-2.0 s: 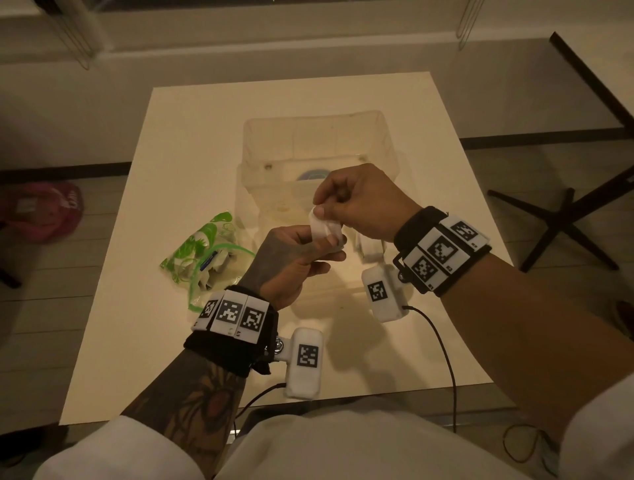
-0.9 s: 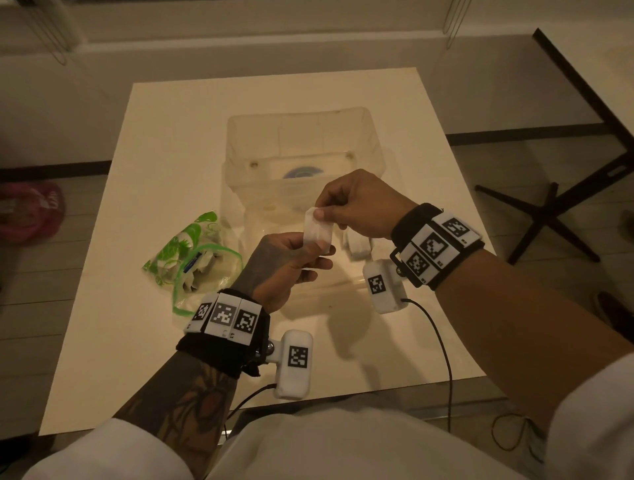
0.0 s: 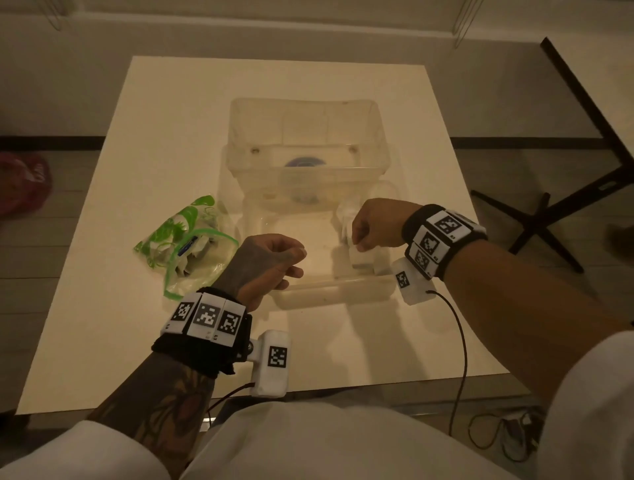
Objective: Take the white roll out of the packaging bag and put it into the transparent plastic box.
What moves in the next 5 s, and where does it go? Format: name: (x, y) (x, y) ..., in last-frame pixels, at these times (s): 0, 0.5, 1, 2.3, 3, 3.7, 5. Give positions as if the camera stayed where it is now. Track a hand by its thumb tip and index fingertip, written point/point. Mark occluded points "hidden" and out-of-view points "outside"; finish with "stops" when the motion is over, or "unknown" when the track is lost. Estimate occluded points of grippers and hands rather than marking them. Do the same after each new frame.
white roll: hidden hidden hidden hidden hidden (219, 239) (305, 207)
green and clear packaging bag: (186, 245) (186, 245) (186, 245) (185, 235) (184, 237) (183, 232) (185, 244)
left hand: (303, 247)/(304, 247) (300, 254)/(304, 257) (300, 254)/(303, 259) (206, 260)/(205, 254) (209, 260)/(206, 249) (221, 242)/(217, 247) (301, 213)/(292, 215)
right hand: (358, 246)/(357, 245) (365, 233)/(364, 231) (361, 228)/(362, 230) (308, 239)/(307, 242) (304, 244)/(308, 249) (299, 238)/(305, 243) (307, 186)/(307, 195)

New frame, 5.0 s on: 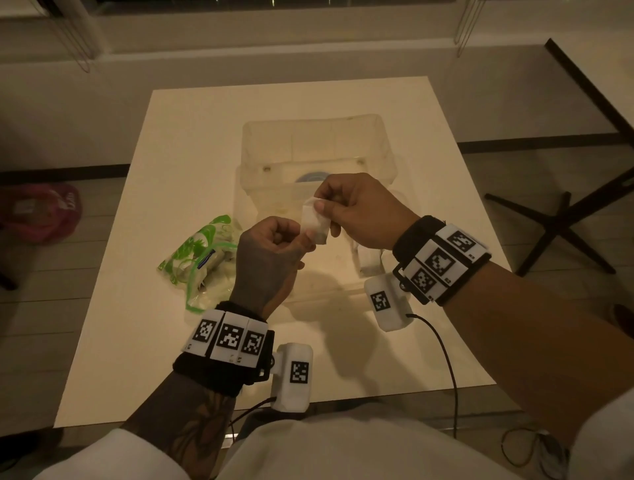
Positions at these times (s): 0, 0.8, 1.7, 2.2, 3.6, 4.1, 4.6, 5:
white roll: (315, 221) (319, 224) (322, 223) (330, 231) (333, 219) (339, 230) (348, 230) (352, 242)
left hand: (311, 226)/(303, 229) (310, 222)/(314, 221) (327, 227)/(332, 228) (332, 222)/(344, 234) (322, 211)/(331, 216) (325, 208)/(332, 219) (339, 224)/(342, 226) (335, 236)/(338, 243)
right hand: (316, 200)/(316, 209) (316, 203)/(310, 208) (343, 196)/(336, 167) (329, 208)/(328, 213) (334, 199)/(335, 209) (337, 206)/(339, 216) (343, 206)/(341, 211) (349, 220)/(350, 224)

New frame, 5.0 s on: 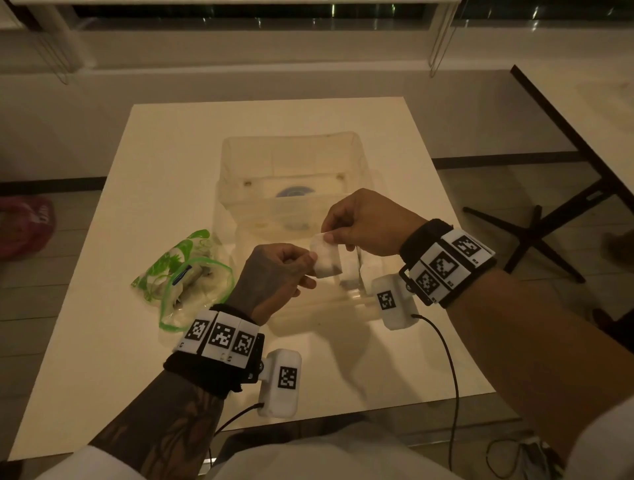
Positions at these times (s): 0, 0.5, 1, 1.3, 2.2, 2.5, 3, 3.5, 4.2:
white roll: (326, 256) (350, 277) (352, 275) (351, 284) (351, 284) (351, 284) (351, 284) hidden hidden
white roll: hidden hidden hidden hidden hidden hidden hidden (286, 234) (293, 214)
green and clear packaging bag: (183, 278) (183, 278) (183, 278) (183, 278) (179, 264) (183, 265) (180, 261) (181, 269) (181, 269)
left hand: (312, 251)/(315, 258) (280, 274)/(284, 284) (271, 271)/(275, 281) (240, 278)/(244, 287) (208, 287)/(211, 285) (214, 283)/(219, 282) (216, 274)/(215, 277) (288, 240)/(279, 229) (287, 222)/(281, 225)
right hand: (325, 235)/(326, 238) (354, 269)/(351, 270) (356, 259)/(359, 260) (356, 272)/(356, 272) (341, 266)/(349, 273) (338, 265)/(348, 272) (315, 259)/(323, 264) (288, 224)/(289, 232) (301, 205)/(295, 209)

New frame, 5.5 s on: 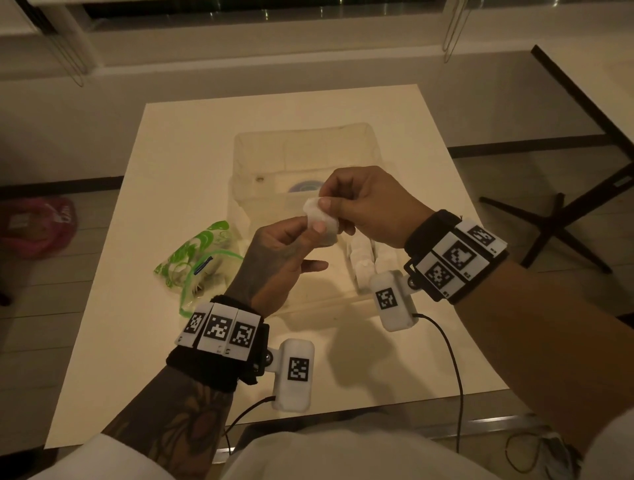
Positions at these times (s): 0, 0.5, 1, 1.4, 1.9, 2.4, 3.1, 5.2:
white roll: (321, 220) (320, 218) (320, 222) (323, 231) (335, 235) (335, 233) (326, 232) hidden
left hand: (321, 222)/(330, 219) (329, 222)/(339, 224) (331, 229)/(343, 243) (335, 241)/(344, 254) (334, 237)/(342, 245) (337, 240)/(346, 245) (332, 240)/(337, 240) (224, 297)/(217, 283)
right hand: (322, 203)/(320, 205) (316, 205)/(314, 209) (312, 212)/(317, 218) (313, 215)/(316, 221) (329, 206)/(330, 212) (329, 207)/(327, 210) (330, 219)/(328, 219) (333, 257)/(334, 264)

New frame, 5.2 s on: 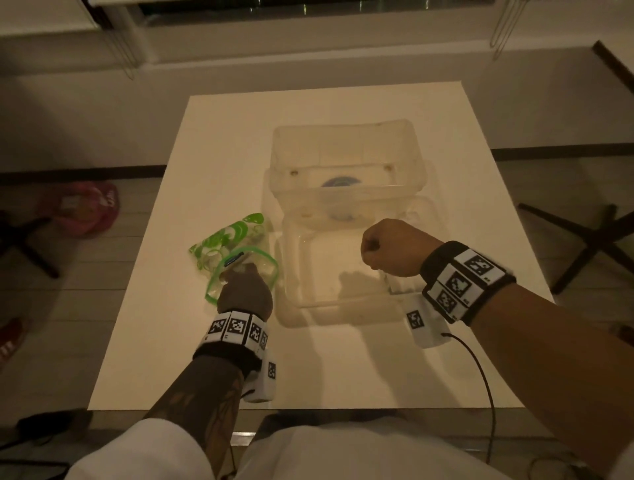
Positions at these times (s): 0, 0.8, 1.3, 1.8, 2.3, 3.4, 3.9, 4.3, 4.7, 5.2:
white roll: hidden hidden (262, 268) (261, 264) (260, 260) (312, 235) (338, 223) (350, 219) (355, 233) (359, 233)
left hand: (254, 286)/(248, 272) (246, 262)/(242, 261) (251, 256)/(250, 259) (250, 258)/(253, 251) (246, 257)/(257, 255) (253, 268)/(245, 255) (334, 220)/(334, 225) (344, 221)/(323, 202) (345, 219)/(346, 220) (360, 220)/(350, 207)
right hand: (365, 254)/(366, 261) (355, 252)/(359, 257) (348, 253)/(354, 265) (322, 257)/(329, 260) (263, 260)/(268, 246) (315, 231)/(318, 227) (346, 218)/(350, 214) (362, 223)/(365, 224) (358, 234)/(360, 234) (355, 220)/(354, 218)

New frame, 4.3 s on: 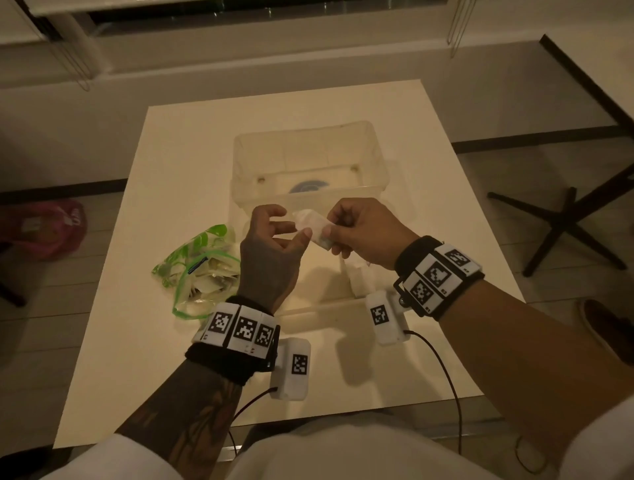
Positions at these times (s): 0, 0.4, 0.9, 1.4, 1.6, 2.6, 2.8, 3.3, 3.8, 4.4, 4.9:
white roll: (313, 226) (318, 239) (322, 239) (319, 239) (318, 242) (320, 248) (318, 243) (315, 228) stops
left hand: (307, 228)/(284, 211) (308, 226)/(309, 226) (321, 226)/(311, 213) (320, 236)/(297, 206) (317, 238)/(299, 207) (311, 226)/(307, 210) (314, 233)/(302, 221) (314, 229)/(318, 230) (328, 235)/(332, 242) (330, 234)/(341, 246) (307, 226)/(324, 232)
right hand: (325, 229)/(329, 229) (322, 240)/(325, 239) (316, 227)/(316, 224) (316, 235)/(314, 217) (315, 233)/(312, 216) (311, 214)/(315, 227) (314, 213)/(317, 220) (315, 201)/(316, 208) (316, 201)/(317, 208) (309, 204)/(320, 219) (311, 201)/(323, 217)

